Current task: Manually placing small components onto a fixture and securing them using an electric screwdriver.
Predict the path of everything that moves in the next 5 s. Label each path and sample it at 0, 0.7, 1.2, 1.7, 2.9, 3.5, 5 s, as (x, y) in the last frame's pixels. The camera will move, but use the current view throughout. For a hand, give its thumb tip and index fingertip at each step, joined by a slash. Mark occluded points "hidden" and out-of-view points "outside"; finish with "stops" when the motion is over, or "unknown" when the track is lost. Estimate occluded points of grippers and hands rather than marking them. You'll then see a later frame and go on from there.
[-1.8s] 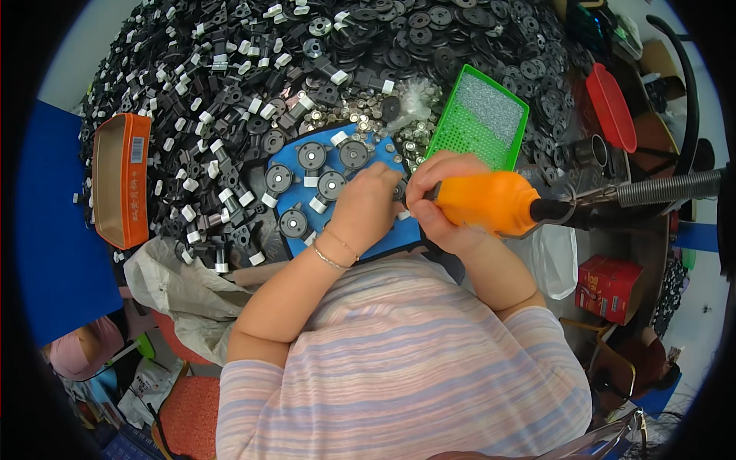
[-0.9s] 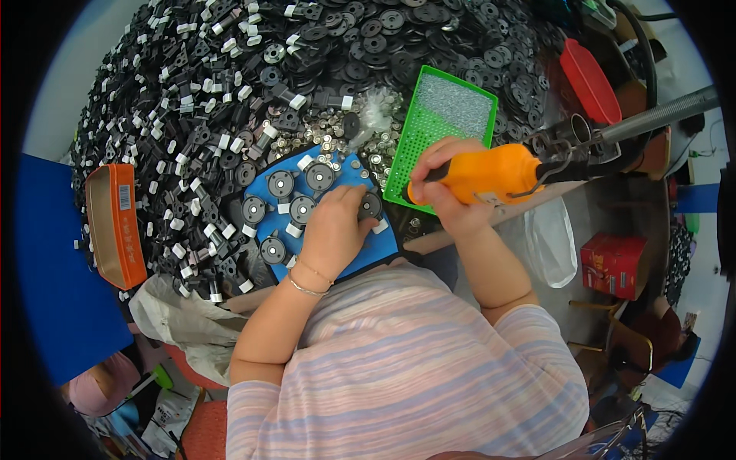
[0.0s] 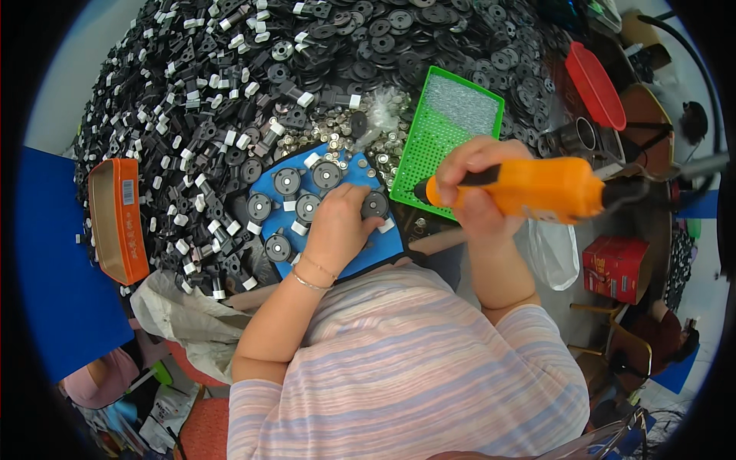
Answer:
orange electric screwdriver: (523, 190) (415, 176) (452, 159) (484, 114) (420, 129) (370, 123) (488, 103)
black disc assembly with white tab: (327, 175) (327, 175) (327, 175) (327, 175) (330, 175) (330, 176) (348, 179)
right hand: (448, 195)/(462, 159) (346, 200)/(357, 173) (374, 188)/(384, 154) (435, 114)/(448, 96) (343, 152)/(355, 122) (315, 154)/(319, 128) (439, 103)/(450, 84)

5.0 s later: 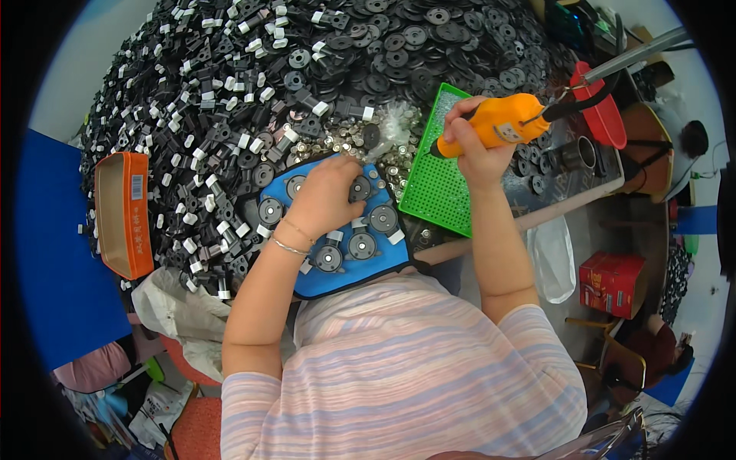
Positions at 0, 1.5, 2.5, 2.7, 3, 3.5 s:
orange electric screwdriver: (497, 123) (395, 138) (500, 120) (499, 120) (518, 120) (416, 159)
right hand: (451, 121)/(462, 103) (336, 167)/(341, 143) (458, 111)/(472, 100) (458, 112)/(471, 101) (473, 110)/(485, 98) (349, 183)/(360, 159)

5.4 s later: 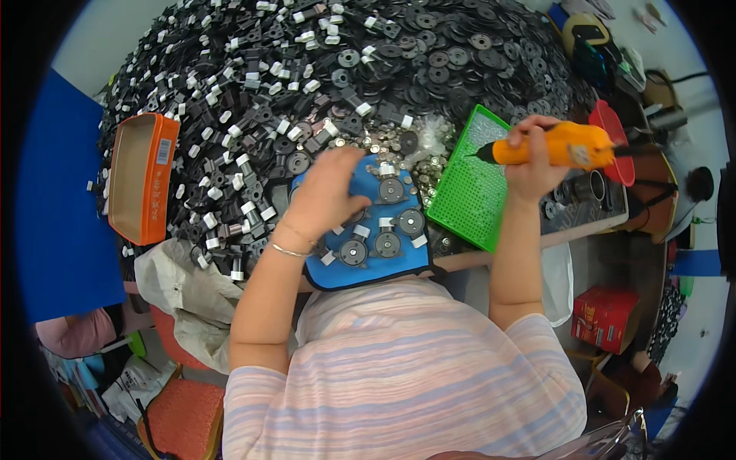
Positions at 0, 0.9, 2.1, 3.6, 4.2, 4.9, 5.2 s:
orange electric screwdriver: (554, 146) (378, 122) (542, 139) (383, 119) (459, 130) (529, 136) (527, 136)
black disc assembly with white tab: hidden (337, 180) (352, 170) stops
left hand: (362, 200)/(362, 154) (341, 193)/(339, 166) (360, 180)/(349, 157) (360, 188)/(355, 166) (356, 192)/(351, 163) (353, 191)/(348, 160) unknown
right hand: (526, 127)/(540, 118) (325, 145)/(333, 123) (509, 121)/(525, 116) (329, 139)/(340, 118) (391, 154)/(401, 123) (491, 121)/(510, 115) (491, 123)/(504, 117)

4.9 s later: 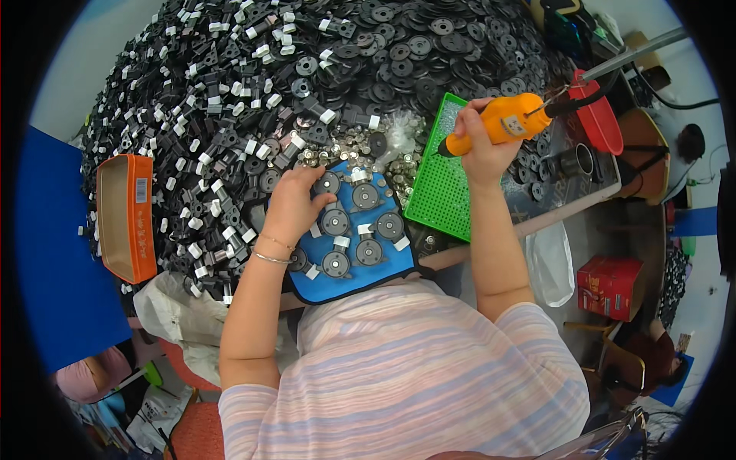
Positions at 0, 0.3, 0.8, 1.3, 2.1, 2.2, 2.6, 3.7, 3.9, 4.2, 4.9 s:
orange electric screwdriver: (504, 122) (502, 122) (512, 132) (357, 140) (379, 154) (349, 132) (526, 138) (513, 127) (513, 126) (526, 126) (390, 183)
right hand: (461, 111)/(480, 102) (461, 113)/(475, 105) (454, 123)/(471, 103) (305, 171)/(313, 146) (323, 192)/(327, 156) (300, 177)/(308, 141) (476, 119)/(492, 109) (479, 111)/(492, 106) (477, 110)/(491, 105) (490, 110)/(504, 103) (323, 210)/(332, 180)

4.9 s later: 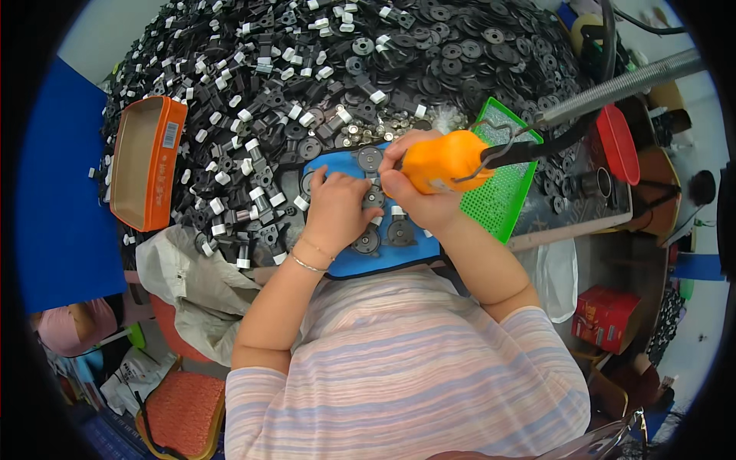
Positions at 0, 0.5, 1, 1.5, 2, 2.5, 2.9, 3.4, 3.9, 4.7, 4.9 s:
orange electric screwdriver: (445, 163) (455, 145) (560, 144) (556, 143) (564, 168) (451, 179) (506, 170) (561, 148) (561, 148) (434, 166) (419, 173)
right hand: (374, 179)/(390, 150) (398, 184)/(400, 150) (527, 124)/(542, 121) (524, 124)/(538, 121) (532, 156)/(540, 139) (386, 194)/(397, 166) (428, 198)/(434, 159) (531, 132)/(542, 126) (531, 132)/(542, 127) (366, 185)/(380, 157) (359, 194)/(370, 168)

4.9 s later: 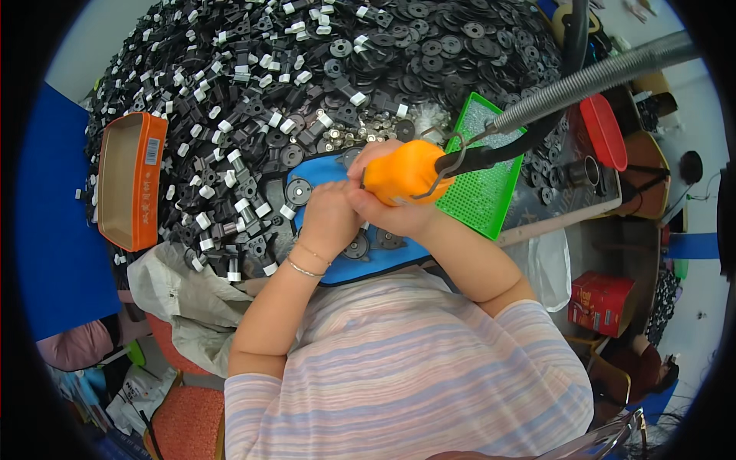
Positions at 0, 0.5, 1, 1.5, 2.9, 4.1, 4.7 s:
orange electric screwdriver: (405, 175) (536, 172) (550, 147) (547, 146) (419, 227) (554, 160) (543, 200)
left hand: (368, 204)/(361, 192) (373, 215)/(360, 188) (370, 214)/(355, 188) (367, 214)/(355, 180) (364, 255)/(353, 233) (388, 252)/(385, 223) unknown
right hand: (345, 200)/(355, 173) (481, 181)/(485, 141) (519, 132)/(532, 125) (516, 131)/(527, 125) (351, 268)/(347, 237) (525, 142)/(540, 135) (513, 204)/(509, 177)

